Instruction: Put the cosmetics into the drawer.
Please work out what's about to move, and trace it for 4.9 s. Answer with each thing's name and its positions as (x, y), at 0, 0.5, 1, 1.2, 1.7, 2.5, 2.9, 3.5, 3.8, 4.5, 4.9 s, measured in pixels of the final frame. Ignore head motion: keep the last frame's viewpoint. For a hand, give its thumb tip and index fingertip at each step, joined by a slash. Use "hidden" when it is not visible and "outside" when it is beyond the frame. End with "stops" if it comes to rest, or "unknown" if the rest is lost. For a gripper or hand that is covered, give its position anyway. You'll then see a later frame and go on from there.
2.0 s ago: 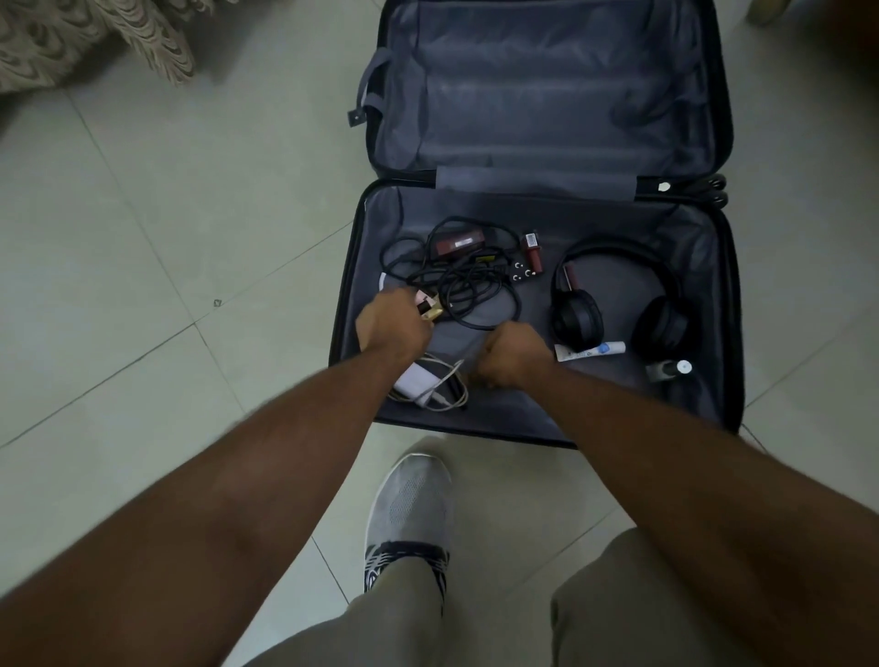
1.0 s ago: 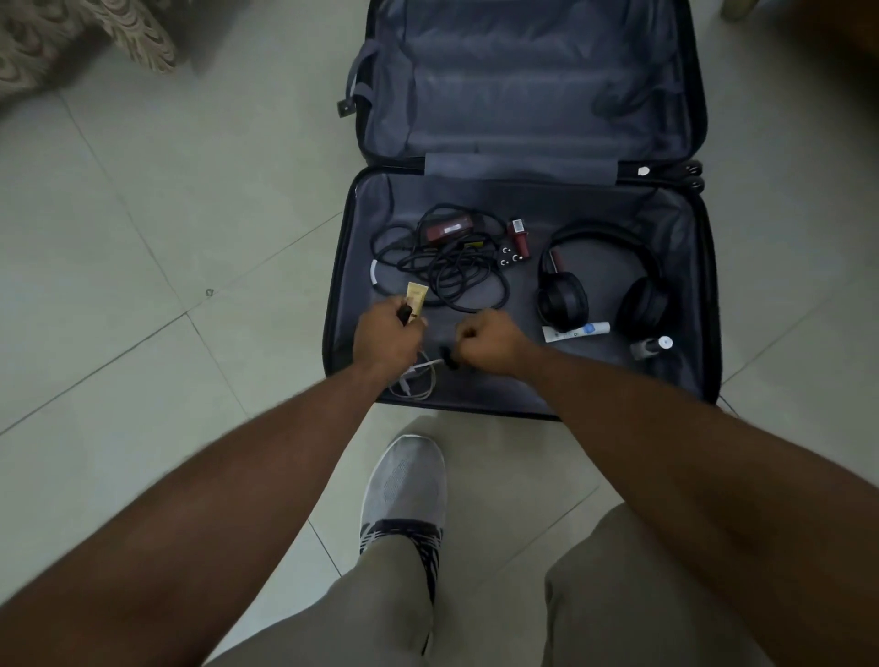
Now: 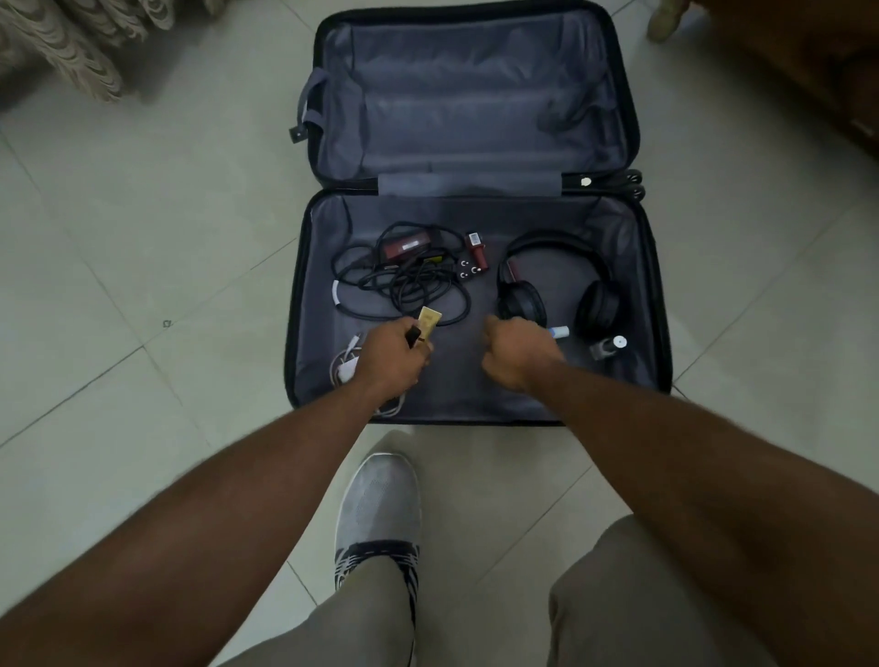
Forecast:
small yellow tube: (427, 323) (460, 320) (462, 322) (465, 324) (472, 299) hidden hidden hidden hidden hidden hidden
white tube with blue mark: (555, 333) (555, 333) (543, 342) (538, 346) (568, 324) hidden hidden hidden hidden hidden hidden
nail polish with black cap: (412, 337) (444, 331) (447, 334) (448, 335) (444, 305) hidden hidden hidden hidden hidden hidden
left hand: (428, 343)/(424, 344) (461, 342)/(455, 342) (464, 343)/(458, 346) (469, 345)/(461, 348) (480, 320)/(471, 324) unknown
right hand: (491, 349)/(493, 344) (531, 352)/(524, 351) (545, 359)/(539, 358) (567, 360)/(562, 363) (571, 323)/(578, 325) unknown

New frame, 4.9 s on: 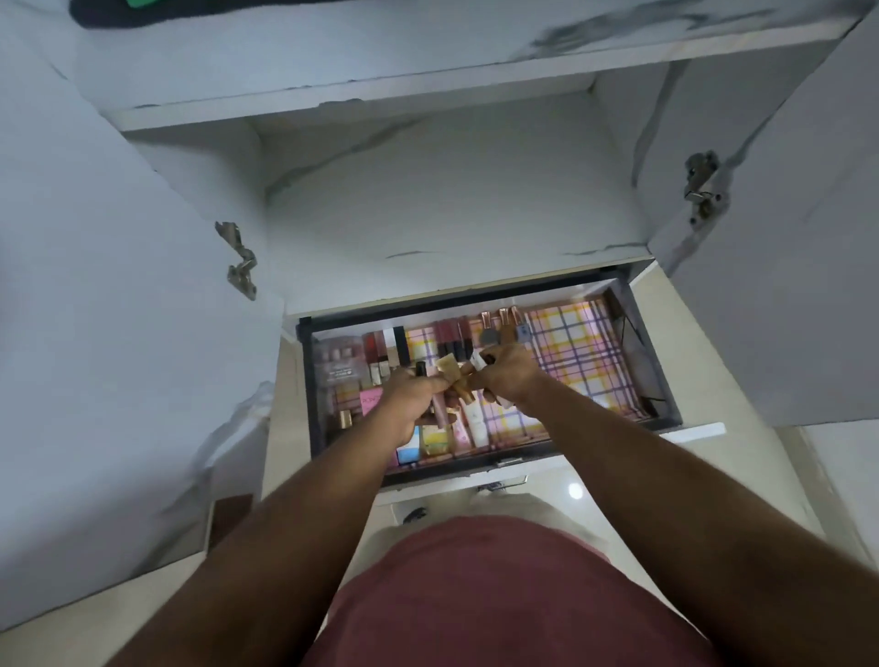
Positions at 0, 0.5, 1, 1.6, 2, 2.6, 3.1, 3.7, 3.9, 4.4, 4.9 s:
small yellow tube: (452, 374) (501, 408) (496, 420) (505, 419) (505, 419) (505, 419) (505, 419) (516, 406) (521, 412) (516, 411) (510, 419)
pale pink tube: (438, 406) (472, 382) (477, 384) (499, 388) (509, 406) hidden hidden hidden hidden hidden hidden
white tube with blue mark: (481, 366) hidden hidden (521, 381) (517, 398) (507, 386) (475, 411) (487, 408) (494, 415) (499, 427) (497, 429)
nail polish with black cap: (422, 371) (450, 369) (458, 374) (474, 379) (462, 378) (477, 378) (452, 389) (468, 391) (473, 389) (491, 394) (493, 398)
black lipstick: (490, 360) hidden hidden (537, 406) (538, 405) (539, 403) hidden hidden hidden hidden hidden
left hand: (453, 380)/(441, 385) (469, 393)/(476, 392) (477, 389)/(471, 390) (495, 390)/(486, 389) (476, 397)/(474, 396) (503, 386)/(493, 391) (474, 396)/(462, 399) (485, 403)/(472, 397) (486, 400)/(475, 402) (505, 411)/(489, 399) (501, 409)/(486, 398)
right hand: (470, 389)/(474, 378) (508, 411)/(514, 404) (512, 418)/(520, 416) (507, 396)/(509, 392) (514, 418)/(524, 409) (510, 389)/(509, 392) (503, 398)/(511, 400) (512, 409)/(529, 387) (507, 405)/(508, 396) (517, 397)/(529, 400) (515, 406)/(527, 404)

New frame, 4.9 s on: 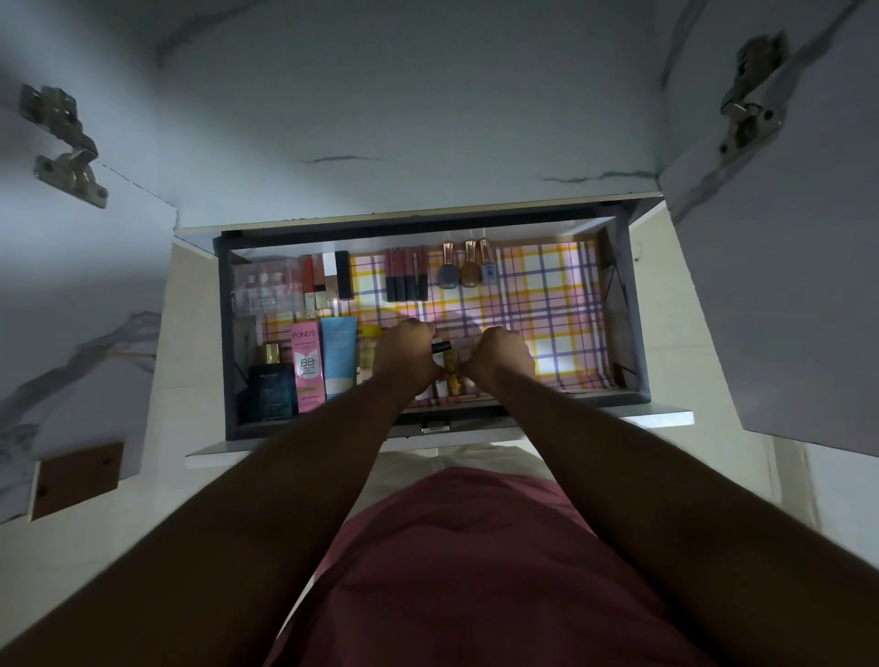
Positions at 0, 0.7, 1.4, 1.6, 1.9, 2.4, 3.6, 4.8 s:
nail polish with black cap: (439, 348) (425, 289) (337, 292) (312, 292) (301, 285) (295, 286) (365, 270) (513, 257)
black lipstick: hidden (478, 310) (387, 282) (365, 285) (381, 302) (362, 266) (352, 268) (352, 268)
left hand: (446, 362)/(431, 347) (442, 301)/(445, 296) (356, 309)/(355, 305) (330, 297)/(328, 301) (323, 287)/(326, 293) (310, 284)/(312, 296) (343, 273)/(344, 284) (453, 284)/(452, 270)
right hand: (464, 359)/(478, 359) (467, 295)/(454, 280) (380, 294)/(391, 291) (353, 283)/(360, 288) (360, 289)/(356, 290) (348, 266)/(363, 261) (367, 286)/(369, 280) (511, 277)/(516, 269)

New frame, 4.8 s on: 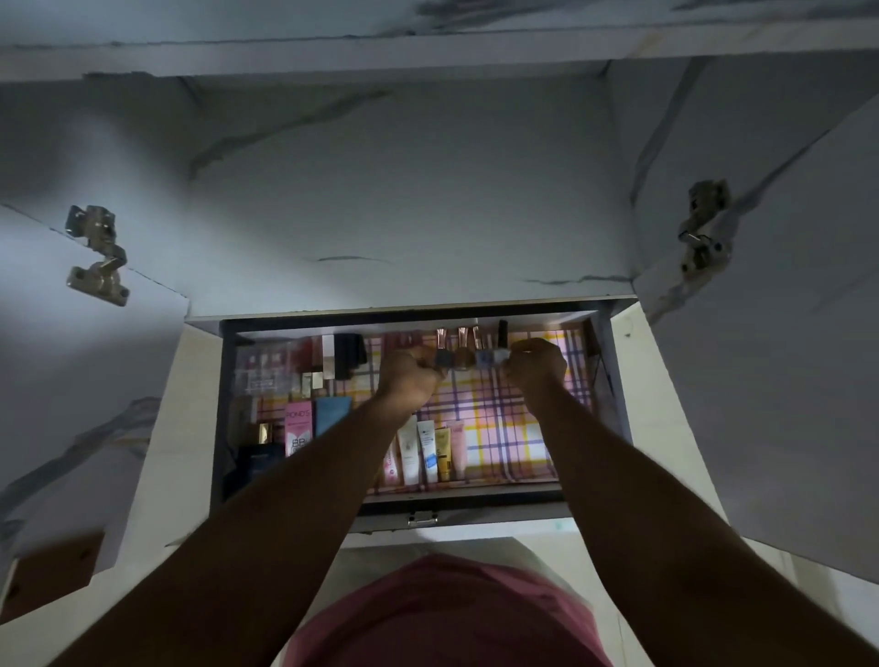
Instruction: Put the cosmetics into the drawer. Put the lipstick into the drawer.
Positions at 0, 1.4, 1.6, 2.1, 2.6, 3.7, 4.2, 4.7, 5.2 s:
nail polish with black cap: (503, 345) (487, 378) (487, 378) hidden hidden hidden hidden hidden hidden
left hand: (445, 372)/(445, 358) (232, 584)/(227, 568) outside outside outside outside outside outside outside
right hand: (501, 364)/(506, 357) (250, 536)/(240, 540) outside outside outside outside outside outside outside

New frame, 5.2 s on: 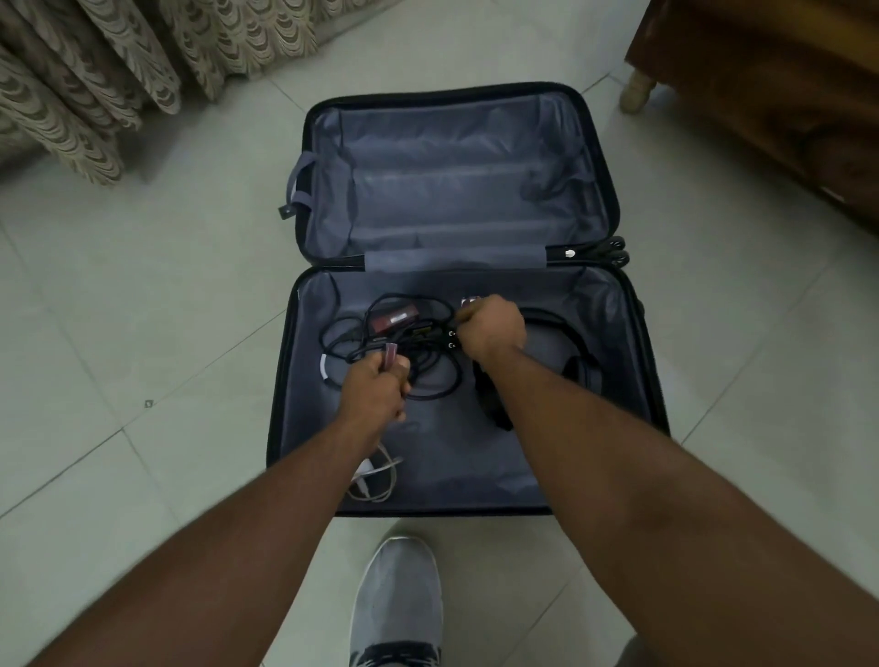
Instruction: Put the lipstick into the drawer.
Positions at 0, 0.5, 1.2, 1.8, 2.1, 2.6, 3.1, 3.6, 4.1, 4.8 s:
maroon lip gloss with black cap: (390, 358) (386, 371) (330, 389) (378, 396) (427, 414) (501, 419) (479, 415) (404, 403) (424, 419) hidden
red lipstick with white label: (468, 305) (406, 390) (350, 390) (394, 416) (443, 433) (518, 439) (499, 431) (430, 430) (460, 506) hidden
dark red cosmetic bottle: (394, 319) (394, 319) (392, 325) (461, 355) (525, 379) (549, 409) (575, 442) (501, 438) (643, 580) hidden
nail polish with silver cap: (612, 421) (612, 421) (612, 421) (612, 421) (596, 426) (567, 435) (535, 445) (485, 415) (618, 538) hidden
left hand: (401, 359)/(406, 372) (397, 368)/(411, 363) (355, 388)/(360, 384) (398, 410)/(401, 405) (460, 431)/(460, 423) (530, 436)/(528, 435) (521, 430)/(519, 419) (451, 421)/(450, 417) (488, 425)/(496, 468) unknown
right hand: (468, 324)/(461, 321) (423, 379)/(414, 374) (409, 338)/(398, 321) (471, 368)/(466, 361) (506, 392)/(534, 404) (611, 436)/(615, 428) (534, 401)/(548, 423) (463, 417)/(465, 413) (603, 520)/(567, 498) unknown

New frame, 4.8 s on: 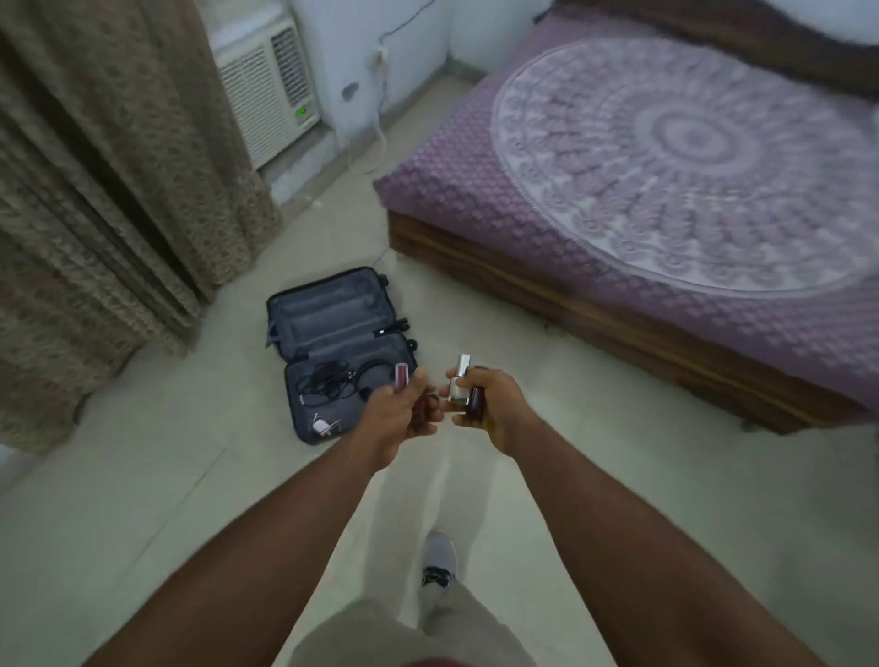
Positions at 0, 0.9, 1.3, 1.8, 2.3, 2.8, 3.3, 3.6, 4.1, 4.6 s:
maroon lip gloss with black cap: (401, 377) outside hidden hidden hidden hidden hidden hidden hidden outside
red lipstick with white label: (419, 406) outside hidden hidden hidden hidden hidden hidden hidden hidden
dark red cosmetic bottle: (475, 402) outside hidden hidden hidden hidden hidden hidden hidden hidden
nail polish with silver cap: (460, 382) outside hidden hidden hidden hidden hidden hidden hidden hidden
left hand: (424, 372)/(437, 395) outside unknown
right hand: (459, 388)/(447, 380) outside unknown

